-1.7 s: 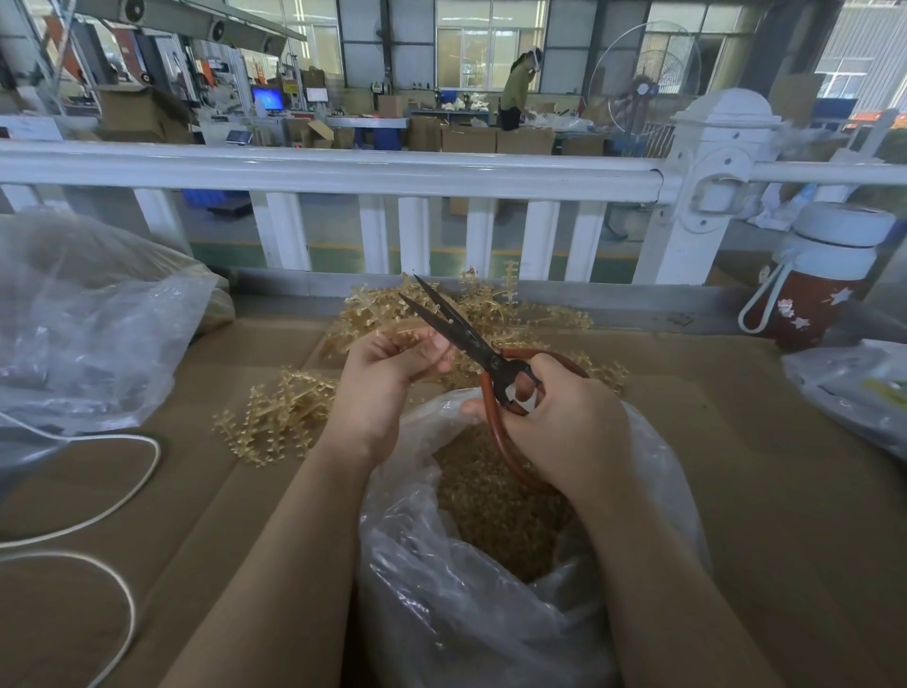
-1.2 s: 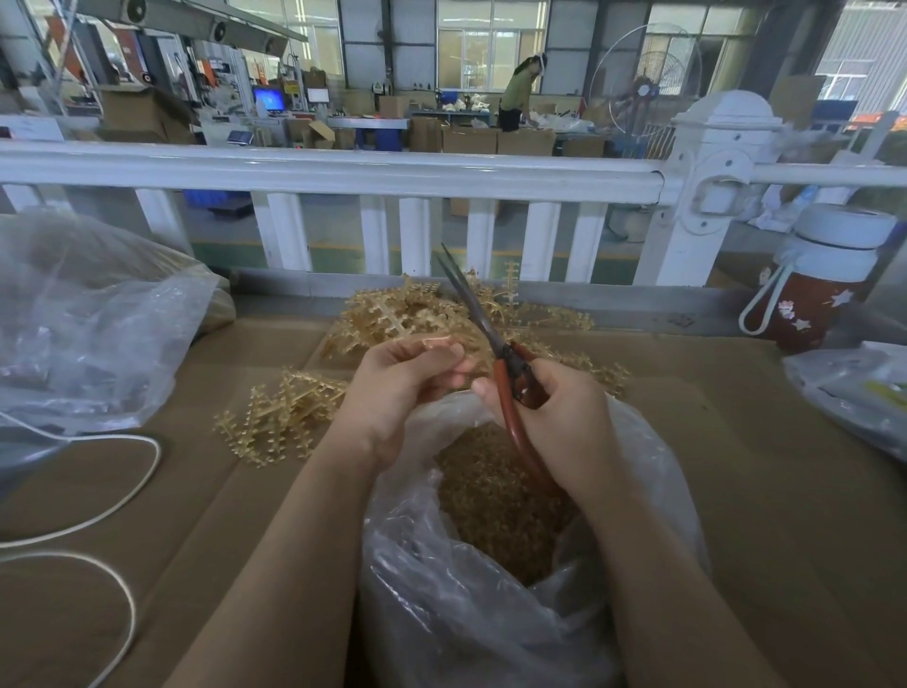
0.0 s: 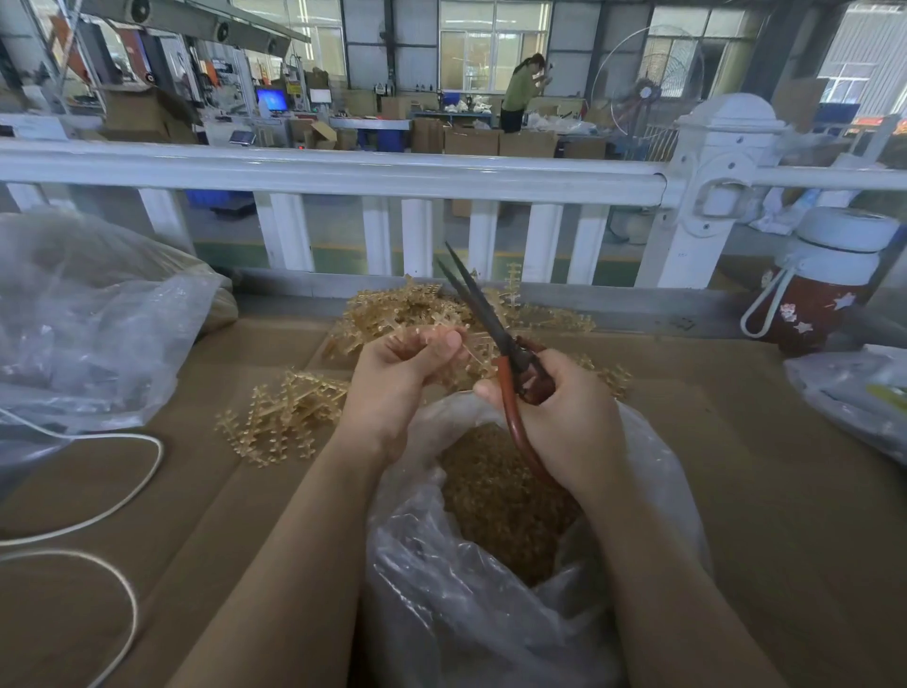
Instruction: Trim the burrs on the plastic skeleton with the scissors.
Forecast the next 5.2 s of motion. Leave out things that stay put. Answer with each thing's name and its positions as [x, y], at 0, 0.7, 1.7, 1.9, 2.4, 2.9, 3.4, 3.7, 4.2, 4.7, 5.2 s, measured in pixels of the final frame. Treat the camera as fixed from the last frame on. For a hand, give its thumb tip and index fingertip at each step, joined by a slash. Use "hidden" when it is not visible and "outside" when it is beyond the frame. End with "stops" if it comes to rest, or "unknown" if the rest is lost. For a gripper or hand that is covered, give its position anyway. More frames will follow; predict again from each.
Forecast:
red-handled scissors: [516, 355] [501, 370] [499, 369] [500, 367] [501, 369] [502, 366] [501, 368] [513, 354] [524, 348] [543, 336] [524, 344]
golden plastic branch skeleton: [456, 349] [430, 327] [426, 329] [425, 324] [425, 321] [427, 325] [422, 324] [438, 341] [463, 358] [497, 360] [453, 338]
left hand: [458, 340]/[461, 340] [446, 339]/[451, 339] [452, 342]/[449, 345] [436, 332]/[437, 331] [442, 329]/[445, 333] [452, 337]/[456, 337] [440, 332]/[447, 332] [448, 336]/[452, 340] [464, 341]/[467, 355] [514, 383]/[503, 386] [467, 343]/[472, 347]
right hand: [474, 386]/[504, 380] [465, 400]/[513, 393] [466, 402]/[503, 391] [469, 402]/[505, 390] [470, 401]/[505, 393] [469, 400]/[499, 384] [467, 400]/[498, 384] [479, 381]/[497, 394] [490, 372]/[497, 395] [507, 364]/[505, 387] [485, 369]/[505, 379]

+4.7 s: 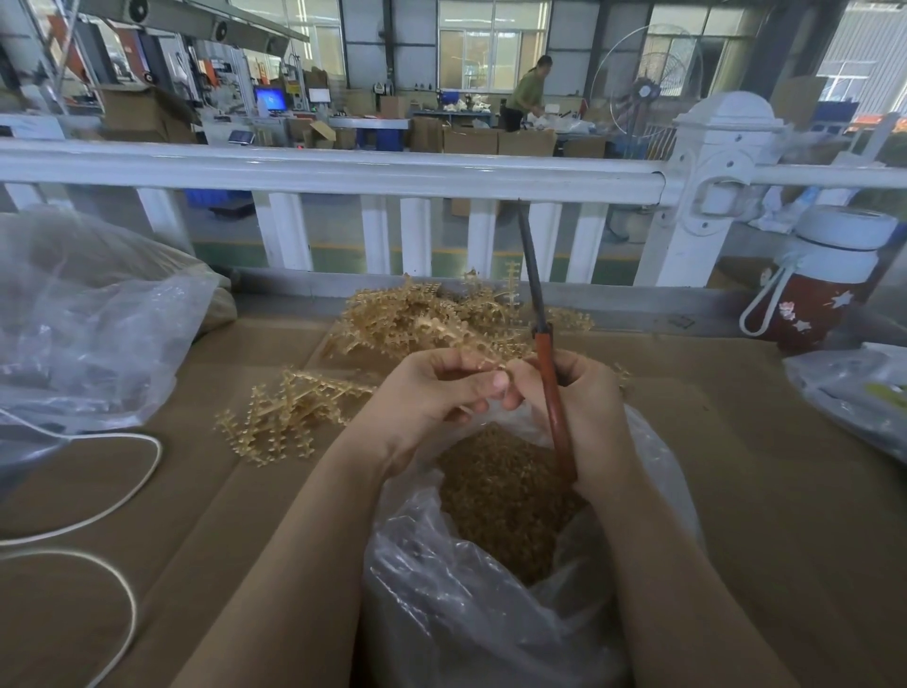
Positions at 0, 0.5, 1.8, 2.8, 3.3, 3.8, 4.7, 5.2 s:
red-handled scissors: [543, 335] [523, 342] [501, 368] [503, 367] [508, 358] [526, 342] [504, 368] [503, 369]
golden plastic branch skeleton: [496, 359] [452, 336] [423, 308] [436, 316] [452, 329] [487, 357] [445, 332] [445, 333]
left hand: [513, 381]/[502, 385] [466, 342]/[471, 346] [440, 333]/[450, 328] [453, 340]/[459, 337] [455, 338]/[458, 338] [498, 369]/[496, 362] [451, 341]/[466, 349] [444, 338]/[467, 340]
right hand: [506, 362]/[505, 385] [485, 367]/[504, 377] [468, 403]/[510, 397] [469, 400]/[514, 397] [473, 383]/[502, 401] [489, 371]/[497, 384] [464, 403]/[509, 381] [469, 401]/[518, 395]

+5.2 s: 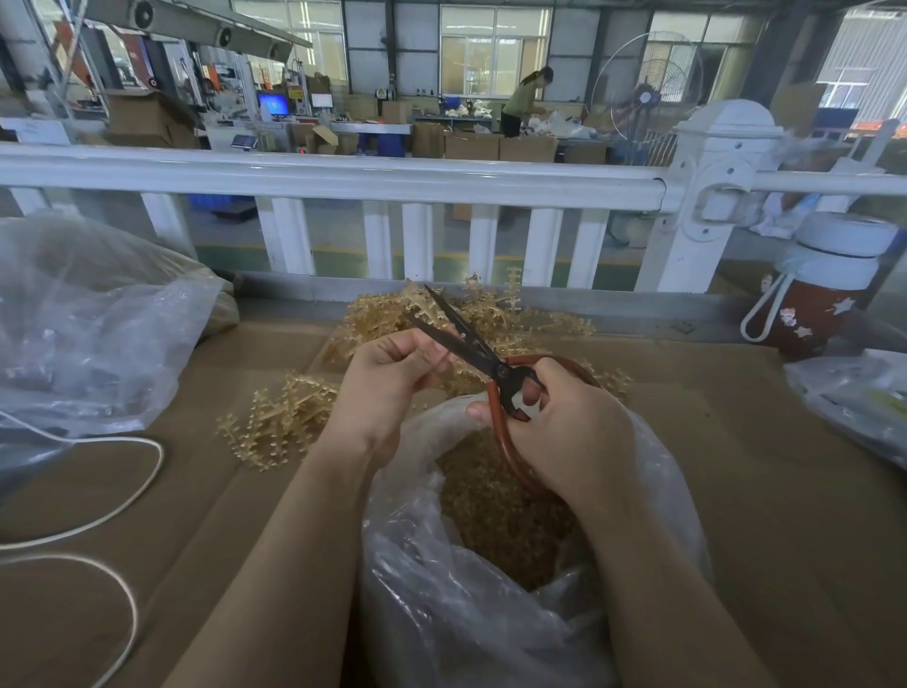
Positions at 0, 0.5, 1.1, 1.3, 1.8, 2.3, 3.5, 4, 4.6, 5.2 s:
red-handled scissors: [503, 374] [502, 373] [502, 375] [503, 374] [501, 373] [515, 358] [505, 375] stops
golden plastic branch skeleton: [445, 339] [442, 337] [441, 342] [443, 340] [445, 338] [462, 355] [450, 341] [451, 340] [449, 338] [442, 339]
left hand: [444, 343]/[467, 345] [446, 340]/[461, 346] [444, 347]/[459, 348] [450, 342]/[463, 339] [449, 341]/[460, 343] [468, 363]/[473, 362] [452, 340]/[464, 342] [457, 343]/[461, 344] [455, 342]/[465, 340] [428, 330]/[440, 329]
right hand: [469, 406]/[518, 401] [468, 406]/[524, 410] [473, 403]/[520, 403] [471, 401]/[519, 402] [465, 404]/[508, 405] [481, 381]/[499, 401] [464, 407]/[506, 385] [469, 401]/[508, 392] stops

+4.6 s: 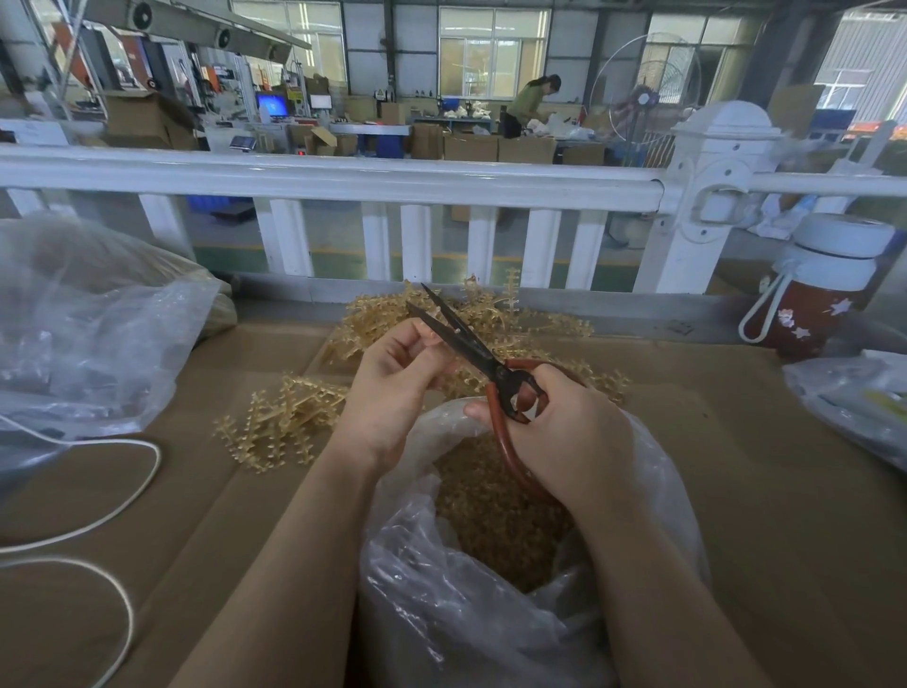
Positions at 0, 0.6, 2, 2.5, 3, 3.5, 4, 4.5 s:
red-handled scissors: [503, 376] [501, 380] [502, 379] [537, 350] [525, 345] [530, 348] [545, 340] [511, 368]
golden plastic branch skeleton: [446, 340] [440, 342] [447, 344] [472, 373] [477, 361] [485, 387] [466, 318] [453, 327]
left hand: [452, 344]/[462, 342] [425, 332]/[438, 331] [439, 340]/[450, 347] [418, 325]/[426, 322] [442, 339]/[450, 337] [483, 423]/[485, 420] [460, 344]/[475, 338] [450, 340]/[456, 337]
right hand: [468, 405]/[512, 401] [467, 406]/[506, 397] [467, 406]/[511, 406] [505, 369]/[517, 392] [489, 392]/[507, 381] [512, 368]/[525, 373] [512, 365]/[533, 360] [470, 398]/[506, 385]

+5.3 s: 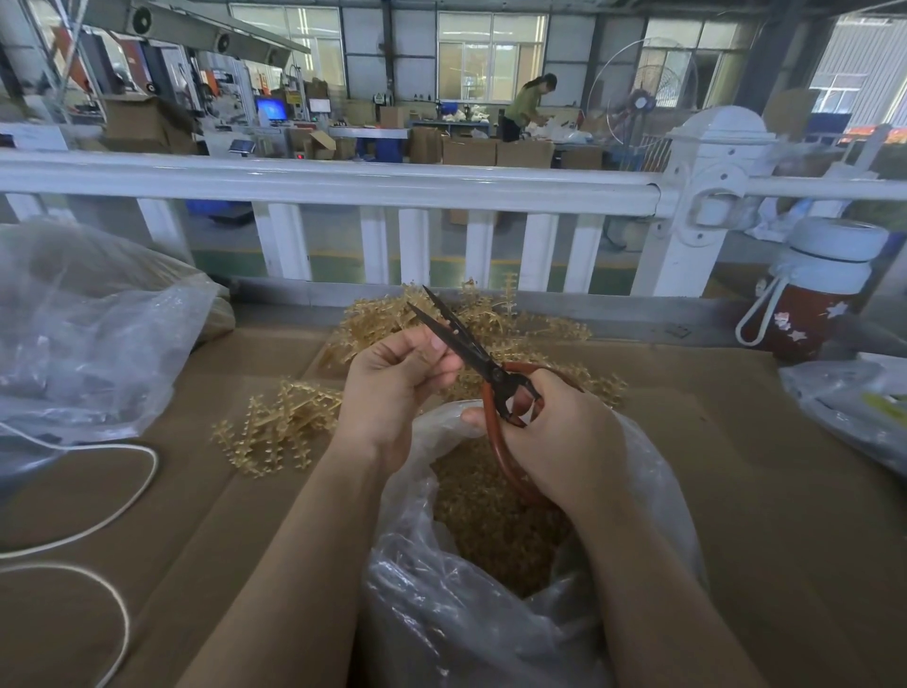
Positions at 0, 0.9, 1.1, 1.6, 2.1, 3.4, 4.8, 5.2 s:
red-handled scissors: [499, 379] [495, 380] [495, 380] [499, 376] [498, 376] [529, 349] [491, 383] [490, 384]
golden plastic branch skeleton: [444, 335] [441, 335] [442, 334] [449, 342] [449, 340] [476, 370] [430, 374] [426, 373]
left hand: [445, 343]/[455, 346] [442, 343]/[453, 345] [442, 342]/[452, 341] [450, 350]/[456, 347] [450, 350]/[457, 346] [475, 354]/[448, 339] [436, 363]/[447, 360] [434, 358]/[442, 356]
right hand: [462, 409]/[512, 408] [459, 416]/[502, 413] [457, 416]/[507, 420] [467, 412]/[514, 410] [463, 411]/[512, 414] [496, 378]/[493, 389] [453, 420]/[497, 397] [454, 416]/[498, 403]

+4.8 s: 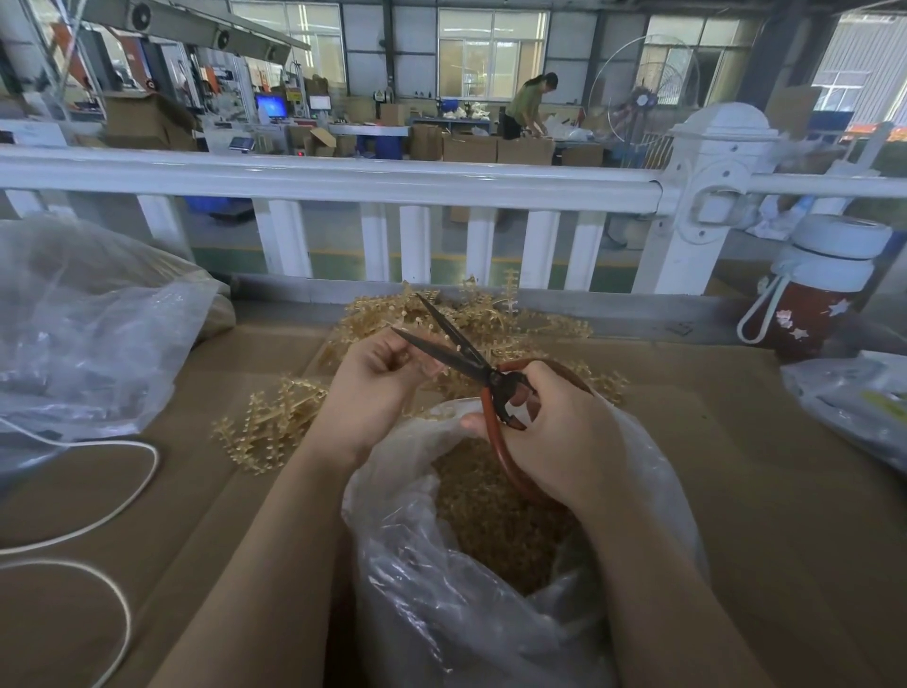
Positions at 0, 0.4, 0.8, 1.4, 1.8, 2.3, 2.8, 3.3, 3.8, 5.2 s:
golden plastic branch skeleton: [434, 370] [429, 369] [426, 370] [427, 373] [427, 367] [428, 376] [425, 372] [431, 376] [435, 386] [441, 387]
left hand: [440, 359]/[450, 356] [437, 355]/[445, 352] [430, 356]/[437, 353] [438, 367]/[444, 362] [425, 350]/[433, 352] [435, 366]/[445, 362] [418, 353]/[429, 362] [426, 357]/[435, 359] [432, 373]/[445, 372] [434, 369]/[445, 375]

